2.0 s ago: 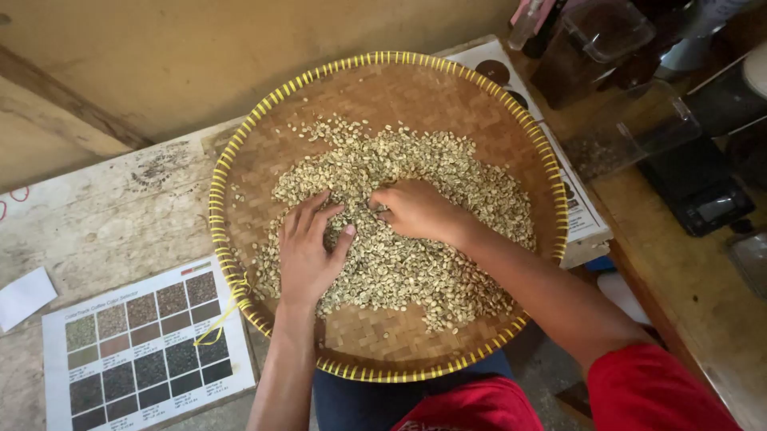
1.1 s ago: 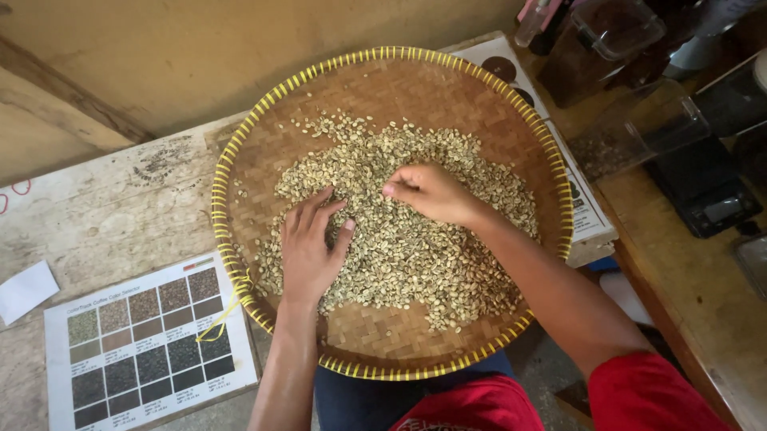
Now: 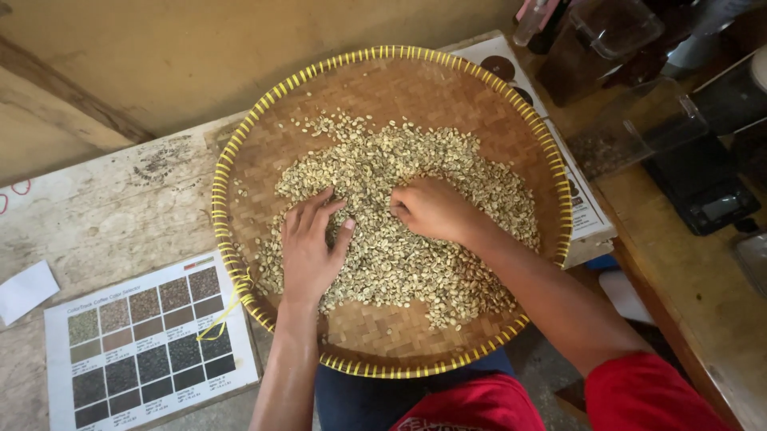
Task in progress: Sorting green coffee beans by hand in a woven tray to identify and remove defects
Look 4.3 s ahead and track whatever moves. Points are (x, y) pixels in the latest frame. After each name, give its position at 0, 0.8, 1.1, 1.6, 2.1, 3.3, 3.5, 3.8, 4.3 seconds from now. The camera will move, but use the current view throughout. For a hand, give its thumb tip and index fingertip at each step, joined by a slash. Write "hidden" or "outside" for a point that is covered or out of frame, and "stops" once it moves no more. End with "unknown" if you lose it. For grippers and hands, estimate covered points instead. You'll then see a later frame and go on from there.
pile of green coffee beans: (398, 224) (398, 224) (398, 224) (398, 224) (401, 220) (407, 218) (411, 215) (406, 219) (400, 225)
left hand: (352, 221)/(345, 204) (353, 222)/(347, 203) (353, 223)/(347, 206) (354, 225)/(344, 203) (347, 217)/(340, 201) (319, 213)/(324, 191) (320, 211)/(320, 191) (289, 214)/(294, 194) (293, 210)/(288, 190)
right hand: (401, 213)/(401, 214) (455, 193)/(446, 210) (556, 142)/(560, 149) (666, 50)/(648, 77) (384, 211)/(388, 172) (396, 354)/(358, 328) (420, 330)/(393, 303) (399, 213)/(384, 194) (303, 142)/(313, 109)

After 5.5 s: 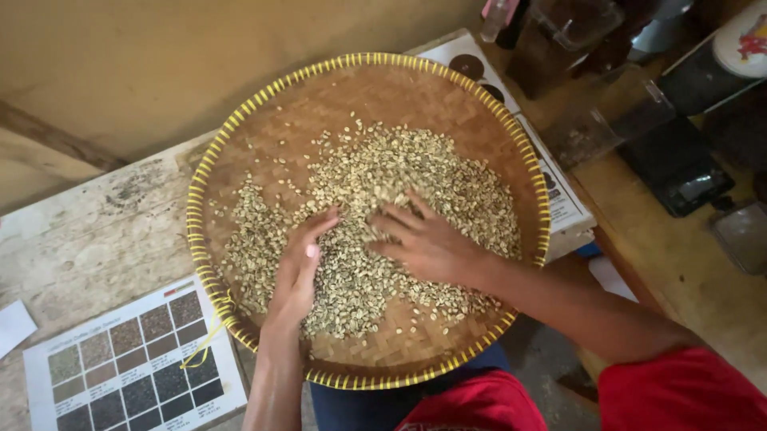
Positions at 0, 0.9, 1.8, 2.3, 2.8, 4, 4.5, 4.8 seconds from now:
left hand: (311, 251)/(336, 220) (357, 247)/(351, 228) (346, 252)/(345, 224) (362, 245)/(355, 221) (372, 254)/(357, 224) (371, 254)/(353, 223) stops
right hand: (397, 257)/(365, 246) (367, 221)/(363, 187) (448, 216)/(459, 176) (397, 223)/(388, 220) (377, 226)/(375, 221) (369, 231)/(362, 224) (368, 233)/(368, 229) (367, 231)/(368, 228)

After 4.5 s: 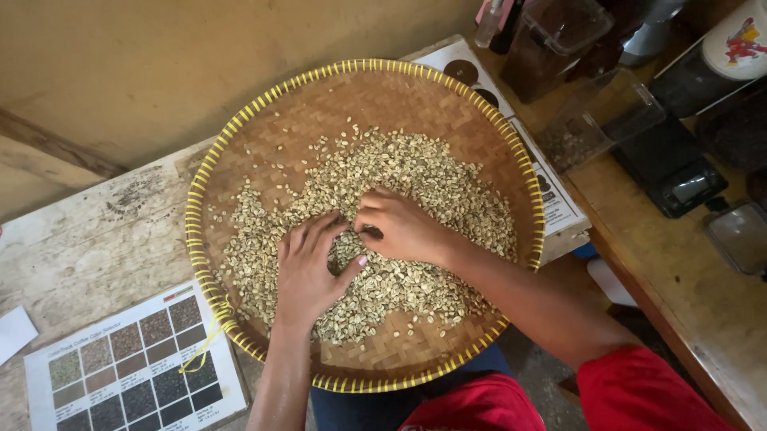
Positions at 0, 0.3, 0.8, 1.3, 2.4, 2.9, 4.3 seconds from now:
right hand: (364, 237)/(364, 234) (363, 235)/(364, 232) (361, 224)/(362, 229) (363, 227)/(366, 232) (369, 215)/(365, 226) (365, 241)/(362, 238) (362, 199)/(359, 208)

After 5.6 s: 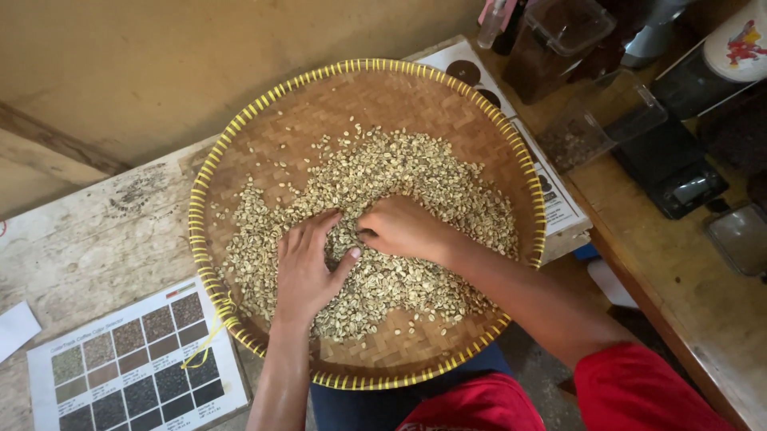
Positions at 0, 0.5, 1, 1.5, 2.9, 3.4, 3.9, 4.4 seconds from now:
left hand: (360, 251)/(341, 214) (359, 252)/(341, 214) (359, 251)/(340, 215) (358, 252)/(342, 216) (331, 236)/(321, 218) (332, 237)/(325, 217) (291, 229)/(252, 211) (308, 233)/(302, 205)
right hand: (369, 240)/(368, 241) (362, 227)/(356, 231) (372, 203)/(369, 207) (487, 128)/(491, 158) (344, 233)/(339, 201) (409, 183)/(399, 182) (479, 290)/(452, 297) (386, 365)/(337, 358)

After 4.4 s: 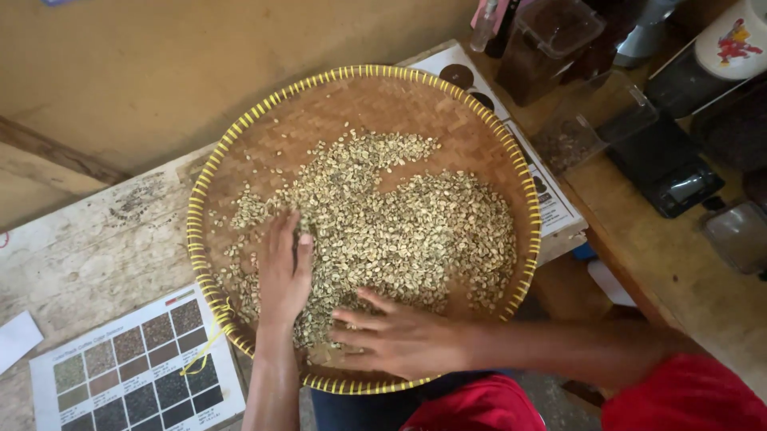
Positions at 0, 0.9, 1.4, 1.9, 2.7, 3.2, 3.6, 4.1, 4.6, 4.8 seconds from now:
pile of green coffee beans: (376, 236) (379, 224) (374, 225) (378, 217) (363, 224) (362, 219) stops
left hand: (303, 237)/(297, 209) (213, 268)/(250, 246) (211, 271)/(245, 249) (196, 291)/(228, 258) (275, 226)/(265, 217) (335, 238)/(311, 211) (378, 269)/(358, 223) (351, 250)/(344, 229) (352, 261)/(349, 232) (332, 245)/(327, 221)
right hand: (383, 368)/(333, 362) (288, 344)/(286, 325) (317, 252)/(305, 239) (259, 298)/(236, 274) (350, 184)/(348, 158) (398, 261)/(368, 236) (420, 232)/(411, 201) (390, 257)/(379, 235) (367, 193)/(367, 160) (364, 225)/(362, 195)

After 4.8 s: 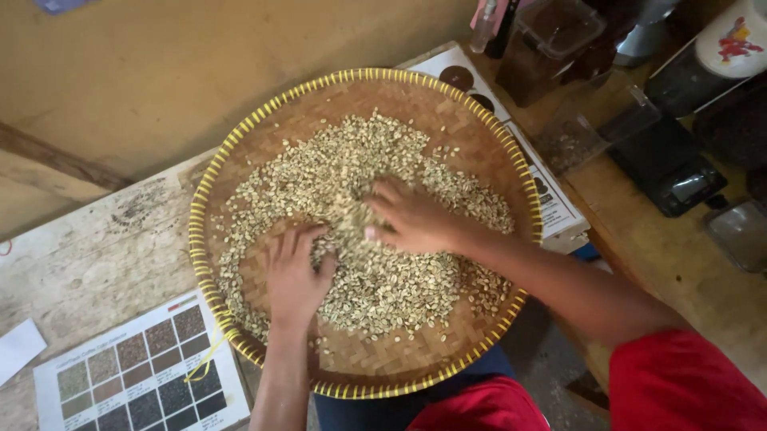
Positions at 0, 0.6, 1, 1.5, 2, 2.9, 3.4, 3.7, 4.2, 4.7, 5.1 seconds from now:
left hand: (334, 251)/(327, 227) (357, 252)/(346, 233) (314, 246)/(312, 229) (321, 245)/(319, 235) stops
right hand: (365, 231)/(363, 201) (394, 194)/(391, 169) (378, 220)/(377, 217) (346, 238)/(345, 232) (352, 237)/(350, 239) (342, 219)/(339, 230) (363, 206)/(352, 210) (358, 197)/(353, 215) (349, 244)/(345, 249) (353, 255)/(355, 255) (353, 247)/(350, 248)

